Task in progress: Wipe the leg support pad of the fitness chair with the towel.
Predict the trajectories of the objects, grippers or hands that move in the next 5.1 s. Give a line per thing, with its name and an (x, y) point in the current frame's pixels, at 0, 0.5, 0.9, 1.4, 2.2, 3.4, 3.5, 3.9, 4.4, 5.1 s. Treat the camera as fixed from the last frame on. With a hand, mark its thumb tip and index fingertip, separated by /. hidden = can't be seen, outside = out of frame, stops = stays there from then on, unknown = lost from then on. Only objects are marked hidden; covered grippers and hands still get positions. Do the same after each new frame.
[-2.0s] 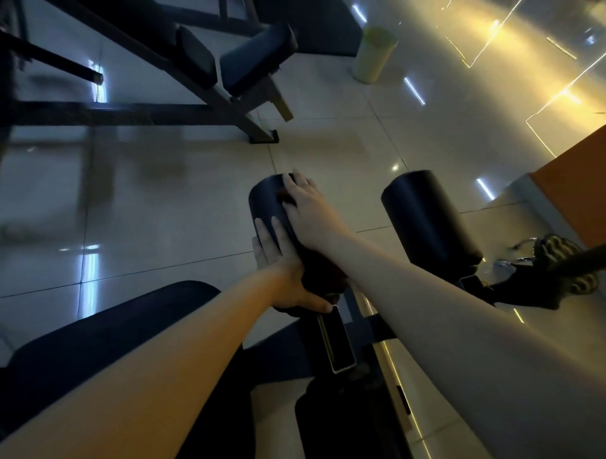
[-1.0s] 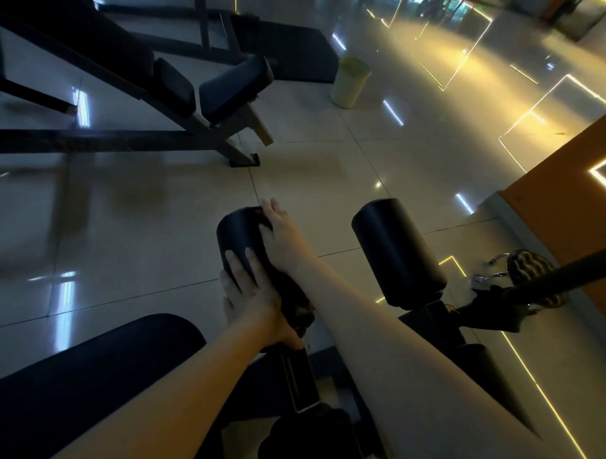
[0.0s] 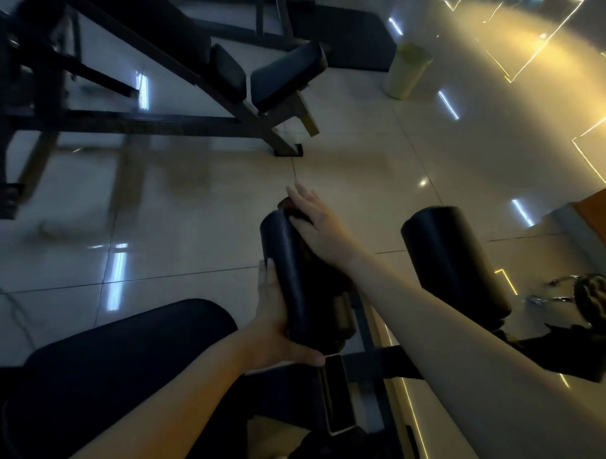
dark brown towel: (314, 248) (313, 250) (312, 228) (319, 233) (393, 289) hidden hidden hidden hidden hidden
left hand: (325, 358)/(272, 256) (327, 359)/(283, 246) (314, 357)/(268, 256) (338, 364)/(286, 251) (280, 362)/(266, 267) unknown
right hand: (291, 218)/(288, 185) (289, 275)/(292, 230) (300, 238)/(295, 201) (297, 234)/(299, 203) (385, 271)/(370, 242) unknown

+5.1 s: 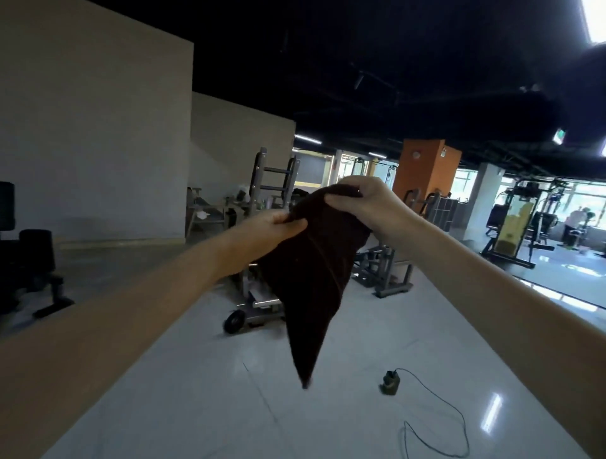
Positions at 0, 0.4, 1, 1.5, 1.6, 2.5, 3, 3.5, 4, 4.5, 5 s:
dark brown towel: (314, 267) (346, 229) (372, 213) (415, 218) (427, 222) (506, 235) (527, 237) (587, 247) outside outside outside
left hand: (305, 223)/(313, 228) (353, 179)/(357, 183) (377, 190)/(379, 196) (411, 202)/(415, 204) (423, 205)/(428, 208) (510, 218)/(517, 216) (527, 217)/(536, 215) (597, 227)/(596, 230) outside outside outside
right hand: (324, 198)/(324, 197) (369, 190)/(368, 197) (404, 189)/(404, 186) (442, 200)/(440, 196) (453, 202)/(448, 195) (516, 222)/(519, 217) (542, 232)/(545, 235) (605, 226)/(600, 225) outside outside outside

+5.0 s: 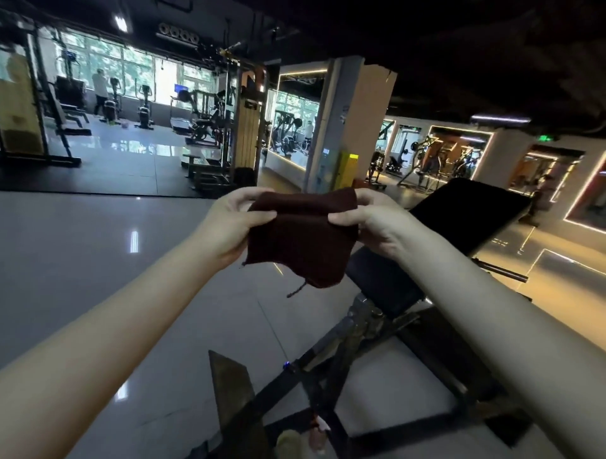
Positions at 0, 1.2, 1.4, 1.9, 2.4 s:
dark brown towel: (303, 235) (359, 262) (352, 278) (332, 396) (299, 443)
left hand: (271, 222)/(276, 197) (357, 249)/(348, 248) (345, 274)/(342, 269) (301, 390)/(298, 386) (289, 436)/(288, 439)
right hand: (328, 225)/(331, 200) (370, 236)/(365, 236) (356, 265)/(348, 263) (329, 390)/(329, 391) (296, 437)/(299, 440)

